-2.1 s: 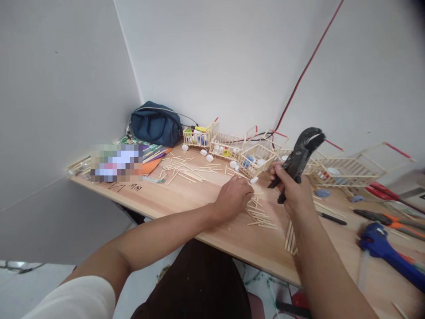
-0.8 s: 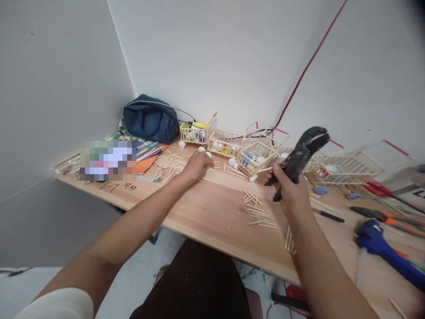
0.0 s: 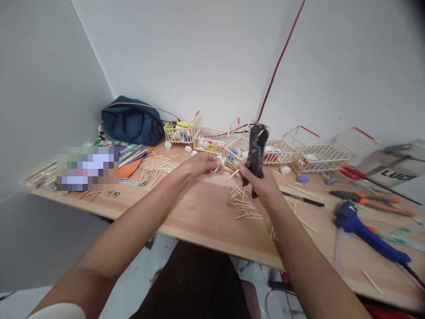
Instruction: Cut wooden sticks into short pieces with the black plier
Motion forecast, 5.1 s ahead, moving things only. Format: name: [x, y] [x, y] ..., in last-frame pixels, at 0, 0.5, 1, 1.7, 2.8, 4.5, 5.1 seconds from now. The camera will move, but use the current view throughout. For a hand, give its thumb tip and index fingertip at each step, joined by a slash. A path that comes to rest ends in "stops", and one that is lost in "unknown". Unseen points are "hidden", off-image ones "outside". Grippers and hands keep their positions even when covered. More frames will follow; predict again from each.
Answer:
black plier: [256, 154] [243, 156] [232, 165] [233, 163] [241, 158] [286, 148] [286, 149]
short wooden stick: [235, 173] [229, 181] [227, 179] [226, 180] [231, 179] [255, 164] [256, 165]
short wooden stick: [217, 167] [225, 178] [225, 179] [224, 179] [229, 179] hidden hidden
left hand: [222, 166]/[221, 169] [237, 177]/[230, 181] [230, 183]/[228, 182] [226, 183]/[226, 185] [234, 182]/[232, 185] [188, 165]/[194, 165] [182, 167]/[184, 169]
right hand: [239, 167]/[241, 170] [231, 172]/[234, 173] [229, 177]/[229, 176] [228, 178]/[229, 176] [235, 173]/[238, 175] [261, 156]/[263, 160] [261, 157]/[262, 161]

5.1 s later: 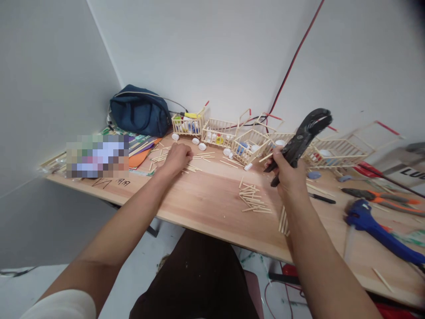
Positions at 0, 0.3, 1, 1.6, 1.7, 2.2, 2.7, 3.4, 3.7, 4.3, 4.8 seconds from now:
black plier: [301, 141] [303, 141] [296, 142] [294, 141] [293, 140] [292, 141] [291, 142] [255, 149] [253, 148] [256, 149] [255, 151]
short wooden stick: [266, 158] [267, 159] [263, 159] [261, 160] [261, 160] [261, 161] [260, 161] [238, 171] [242, 169] [240, 173] [240, 172]
short wooden stick: hidden hidden hidden hidden hidden hidden hidden [222, 163] [237, 167] hidden hidden
left hand: [189, 159]/[191, 160] [184, 147]/[187, 146] [152, 165]/[159, 164] [154, 162]/[157, 162] [152, 163]/[156, 164] [144, 158]/[149, 158] [160, 153]/[163, 155] [226, 165]/[222, 166] [242, 170]/[238, 171] [190, 159]/[189, 161] [167, 149]/[172, 150]
right hand: [273, 149]/[274, 154] [273, 149]/[275, 153] [268, 151]/[271, 154] [265, 153]/[269, 157] [265, 153]/[268, 157] [265, 153]/[267, 157] [265, 154]/[267, 159] [242, 164]/[244, 166] stops

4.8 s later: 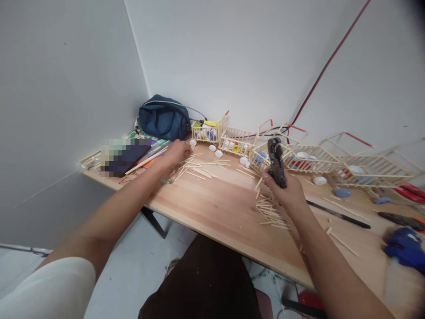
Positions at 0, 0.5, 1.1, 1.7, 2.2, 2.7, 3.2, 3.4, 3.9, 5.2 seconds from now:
black plier: [277, 162] [277, 161] [273, 159] [268, 161] [263, 164] [257, 166] [251, 169] [256, 165] [267, 159] [266, 160]
short wooden stick: hidden hidden [257, 180] [254, 180] [251, 184] [251, 185] [249, 185] [250, 184] [253, 184] [254, 185]
right hand: [264, 174]/[264, 174] [262, 174]/[263, 176] [262, 176]/[263, 176] [260, 176]/[259, 177] [261, 178]/[259, 179] [257, 181]/[256, 181] [256, 182]/[254, 181] [258, 178]/[257, 179] [263, 176]/[261, 176] [258, 177]/[259, 178]

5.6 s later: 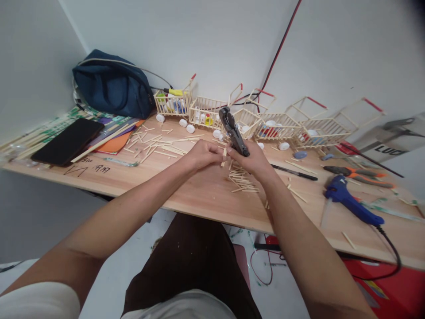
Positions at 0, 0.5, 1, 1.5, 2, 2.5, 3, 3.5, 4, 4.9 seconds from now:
black plier: [233, 131] [234, 131] [236, 131] [267, 120] [267, 120] [266, 118] [265, 119] [252, 122] [253, 121] [266, 119]
short wooden stick: [226, 154] [226, 154] [228, 153] [242, 141] [244, 140] [243, 141] [242, 142] [232, 144] [233, 143] [241, 139]
short wooden stick: [224, 158] [224, 158] [224, 155] [232, 152] hidden hidden hidden hidden hidden hidden
short wooden stick: hidden hidden hidden hidden hidden hidden hidden [244, 163] [237, 160] [222, 152]
left hand: [230, 160]/[225, 162] [231, 160]/[225, 161] [231, 159]/[226, 161] [234, 158]/[232, 159] [235, 166]/[237, 168] [236, 168]/[236, 171] [236, 168]/[237, 171] [248, 171]/[246, 170] [242, 166]/[236, 166] [223, 158]/[222, 160]
right hand: [228, 150]/[229, 151] [229, 150]/[229, 151] [234, 151]/[234, 151] [250, 137]/[253, 141] [250, 136]/[254, 142] [250, 135]/[252, 140] [250, 136]/[250, 140] [240, 140]/[241, 144] [240, 139]/[240, 141] [248, 133]/[249, 138]

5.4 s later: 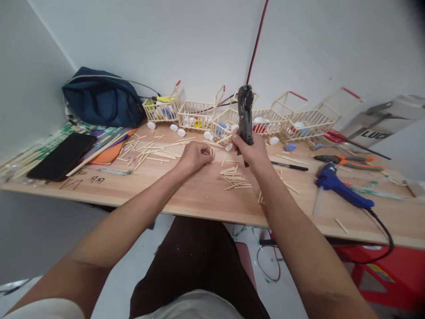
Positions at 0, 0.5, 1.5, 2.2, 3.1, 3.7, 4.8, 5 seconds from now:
black plier: [238, 123] [228, 129] [213, 143] [219, 136] [217, 136] [218, 136] [244, 118] [249, 117]
short wooden stick: [225, 144] [221, 150] [216, 155] [216, 155] [217, 158] [218, 158] [229, 146] [231, 143]
short wooden stick: [212, 154] [212, 154] hidden [214, 155] [214, 158] [215, 159] [224, 154] [226, 160]

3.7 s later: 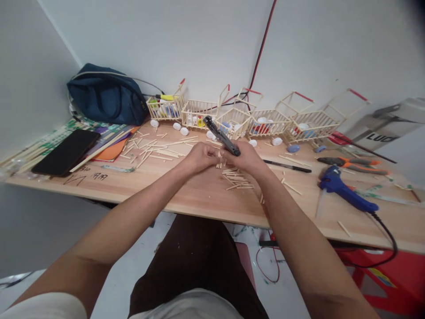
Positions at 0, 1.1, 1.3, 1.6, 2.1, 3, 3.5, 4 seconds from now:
black plier: [221, 136] [248, 118] [254, 117] [253, 116] [257, 114] [253, 115] [247, 120] [233, 127]
short wooden stick: [220, 158] [232, 146] [234, 143] [234, 143] [235, 142] [235, 142] [230, 147] [225, 153]
short wooden stick: [218, 159] [227, 153] [229, 160] hidden hidden hidden hidden hidden
left hand: [226, 160]/[218, 165] [229, 160]/[226, 164] [231, 165]/[229, 166] [232, 166]/[229, 167] [233, 171]/[234, 173] [230, 175]/[231, 178] [224, 152]/[223, 152] [226, 152]/[222, 155]
right hand: [222, 152]/[224, 154] [237, 135]/[239, 139] [239, 132]/[239, 139] [239, 132]/[240, 138] [241, 130]/[242, 136] [240, 131]/[241, 136] [233, 137]/[236, 142] [225, 145]/[229, 148]

